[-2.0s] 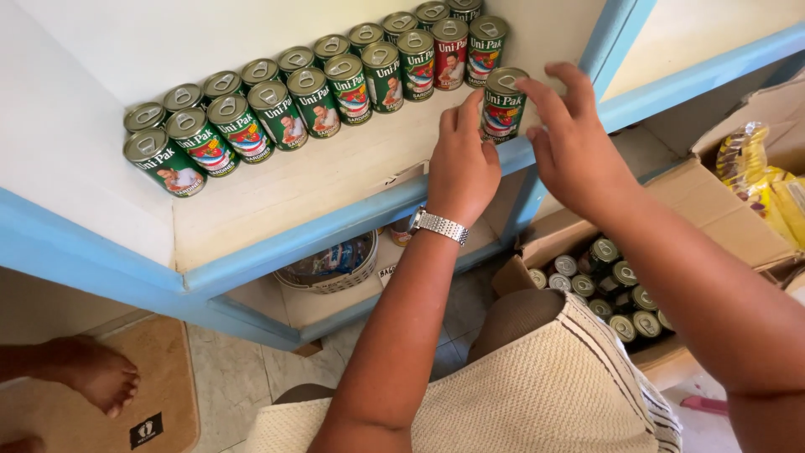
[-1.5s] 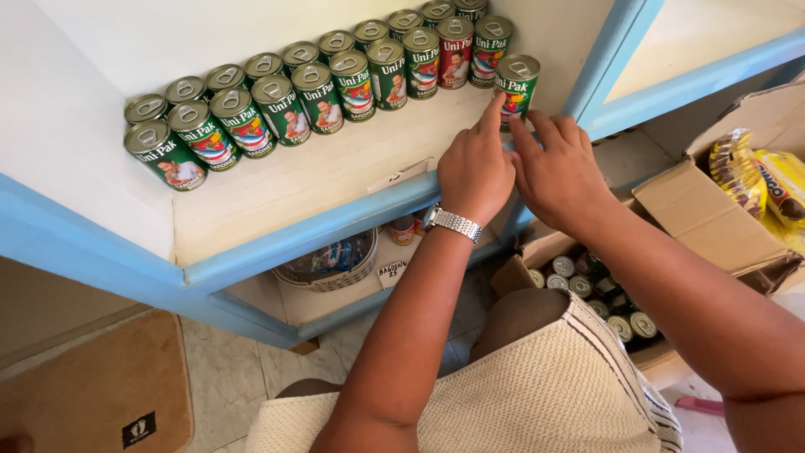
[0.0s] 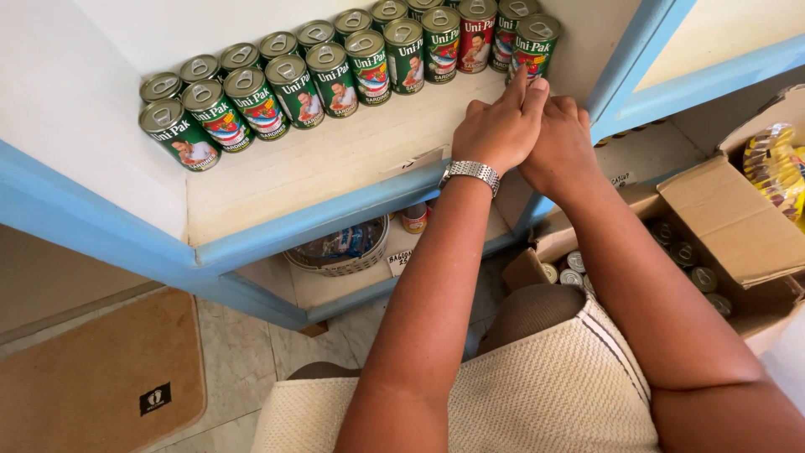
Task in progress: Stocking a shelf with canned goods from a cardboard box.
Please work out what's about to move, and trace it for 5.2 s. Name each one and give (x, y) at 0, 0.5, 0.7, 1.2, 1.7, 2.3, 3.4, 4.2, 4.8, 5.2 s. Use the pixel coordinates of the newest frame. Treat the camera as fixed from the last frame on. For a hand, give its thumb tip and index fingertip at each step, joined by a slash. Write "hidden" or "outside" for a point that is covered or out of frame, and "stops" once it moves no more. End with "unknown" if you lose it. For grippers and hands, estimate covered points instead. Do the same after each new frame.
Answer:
green Uni-Pak sardine can: hidden hidden hidden hidden hidden hidden (584, 270) (585, 246) (623, 189) (568, 121)
left hand: (543, 87)/(523, 67) (543, 90)/(523, 69) (544, 90)/(524, 67) (543, 94)/(521, 68) (554, 117)/(538, 64) (528, 253)/(565, 238) (557, 280)/(577, 253) (577, 271)/(570, 237) (602, 224)/(603, 173) (554, 165)/(542, 101)
right hand: (513, 139)/(515, 114) (511, 140)/(516, 112) (512, 143)/(513, 115) (512, 137)/(513, 109) (524, 158)/(527, 115) (594, 253)/(586, 237) (591, 275)/(602, 254) (616, 235)/(607, 231) (642, 203)/(677, 174) (584, 137)/(613, 102)

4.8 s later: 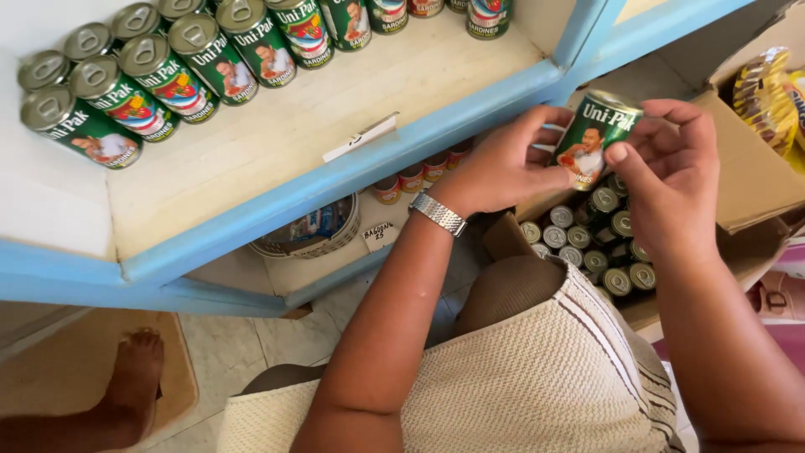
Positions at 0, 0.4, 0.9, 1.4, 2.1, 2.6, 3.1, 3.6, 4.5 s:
green Uni-Pak sardine can: (595, 138) (527, 64) (467, 30) (449, 19) outside outside stops
left hand: (573, 179)/(574, 121) (515, 117)/(497, 41) (462, 77)/(431, 3) (451, 80)/(413, 7) (466, 67)/(438, 6) (447, 61)/outside (445, 60)/outside (447, 64)/outside (546, 241)/(565, 216)
right hand: (616, 152)/(654, 115) (547, 82)/(578, 35) (489, 46)/outside (469, 46)/outside (471, 57)/(458, 20) (467, 66)/(451, 10) (456, 64)/(455, 6) (473, 52)/(462, 0) (603, 215)/(607, 192)

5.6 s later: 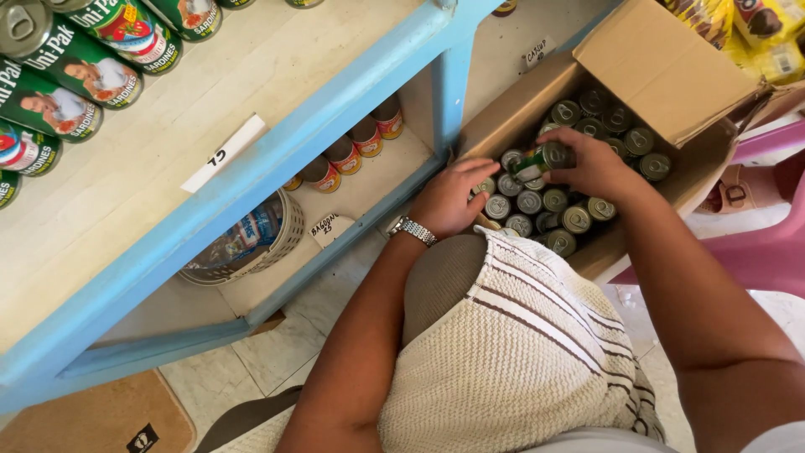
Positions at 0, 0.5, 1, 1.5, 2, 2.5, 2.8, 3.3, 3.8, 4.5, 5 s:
green Uni-Pak sardine can: (541, 161) (510, 171) (511, 139) (518, 83) (423, 6) outside outside outside outside outside outside
left hand: (485, 196)/(498, 164) (494, 186)/(494, 155) (503, 169)/(490, 140) (519, 137)/(484, 70) (398, 62)/outside (292, 28)/outside (298, 18)/outside (287, 3)/outside outside outside (326, 10)/outside
right hand: (549, 180)/(547, 143) (536, 186)/(516, 158) (536, 142)/(537, 129) (533, 119)/(545, 71) (440, 66)/outside (288, 10)/outside (289, 15)/outside (296, 28)/(287, 19) (299, 21)/(293, 13) (305, 30)/outside (352, 13)/outside

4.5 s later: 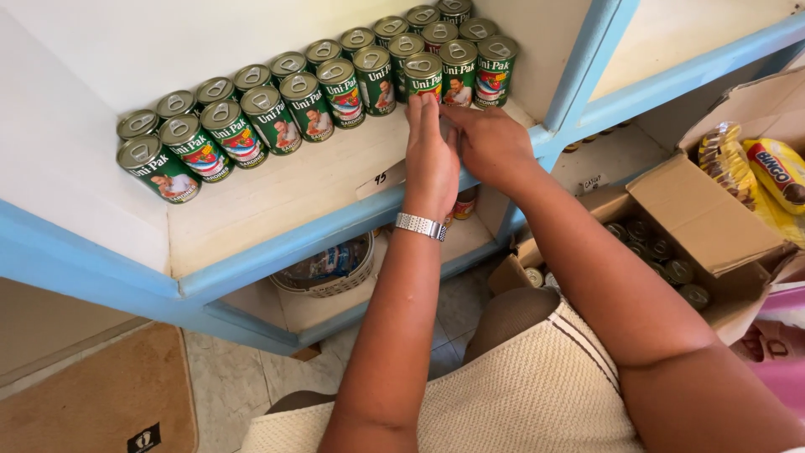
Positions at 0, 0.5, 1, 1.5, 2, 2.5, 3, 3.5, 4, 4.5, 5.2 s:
green Uni-Pak sardine can: (423, 81) (433, 98) stops
green Uni-Pak sardine can: hidden hidden hidden (596, 320) (587, 279) (581, 264) (579, 253) (593, 234) (572, 155) (402, 105) (389, 126)
left hand: (424, 98)/(428, 78) (486, 127)/(478, 99) (570, 282)/(586, 263) (568, 293)/(579, 277) (564, 294)/(564, 267) (556, 277)/(552, 253) (558, 270)/(555, 250) (572, 257)/(569, 226) (548, 184)/(542, 143) (374, 121)/(378, 100) (364, 117)/(374, 128)
right hand: (456, 134)/(440, 108) (493, 132)/(506, 127) (604, 314)/(592, 291) (607, 340)/(587, 308) (598, 293)/(590, 263) (606, 266)/(617, 242) (615, 248)/(609, 240) (629, 243)/(622, 222) (585, 183)/(606, 140) (420, 120)/(434, 58) (403, 128)/(406, 98)

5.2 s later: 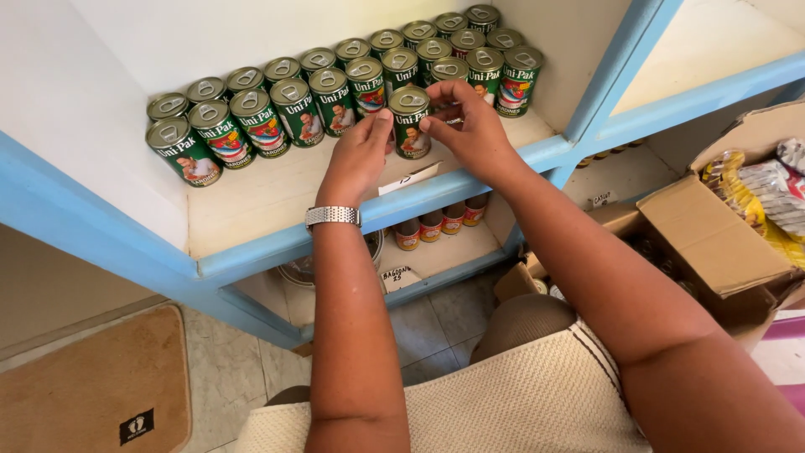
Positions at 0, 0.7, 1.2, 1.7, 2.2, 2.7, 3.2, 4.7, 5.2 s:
green Uni-Pak sardine can: (410, 122) (413, 111) (415, 105) stops
green Uni-Pak sardine can: hidden hidden hidden hidden hidden hidden hidden (589, 283) (594, 250)
left hand: (388, 111)/(396, 124) (395, 116)/(390, 107) (391, 104)/(393, 102) (386, 99)/(400, 101) (362, 92)/(384, 89) (508, 117)/(518, 88) (575, 303)/(585, 285) (566, 300)/(568, 273) (584, 277)/(573, 243)
right hand: (424, 125)/(429, 96) (443, 130)/(436, 120) (447, 130)/(435, 111) (446, 132)/(437, 107) (460, 125)/(453, 102) (563, 219)/(550, 206) (585, 376)/(584, 346) (614, 296)/(615, 261) (620, 258)/(628, 248)

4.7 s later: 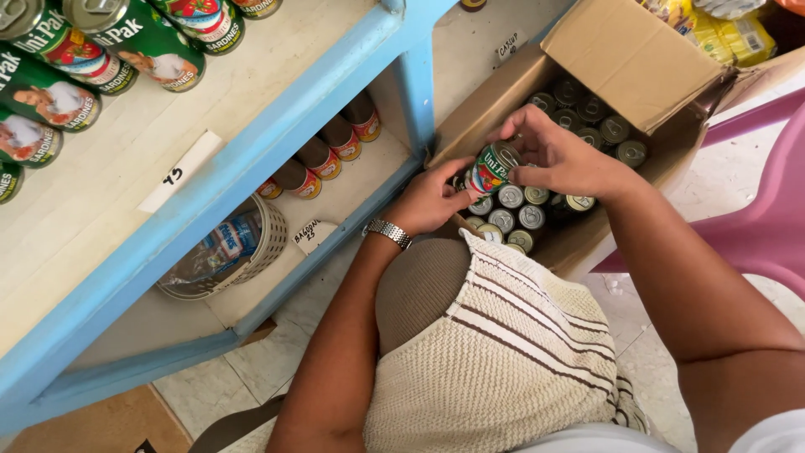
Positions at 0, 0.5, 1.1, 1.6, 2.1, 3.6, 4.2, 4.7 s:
green Uni-Pak sardine can: (491, 170) (481, 133) (417, 64) (86, 46) (92, 87) stops
left hand: (475, 196)/(473, 162) (478, 170)/(462, 129) (420, 112)/(392, 41) (132, 113)/(23, 26) (141, 115)/(77, 75) (105, 108)/(14, 73) (357, 139)/(354, 40) (496, 177)/(501, 144)
right hand: (515, 179)/(505, 139) (508, 135)/(515, 118) (453, 79)/(468, 36) (159, 55)/outside (118, 63)/(93, 46) (165, 23)/(151, 28) (446, 125)/(434, 116) (546, 174)/(545, 121)

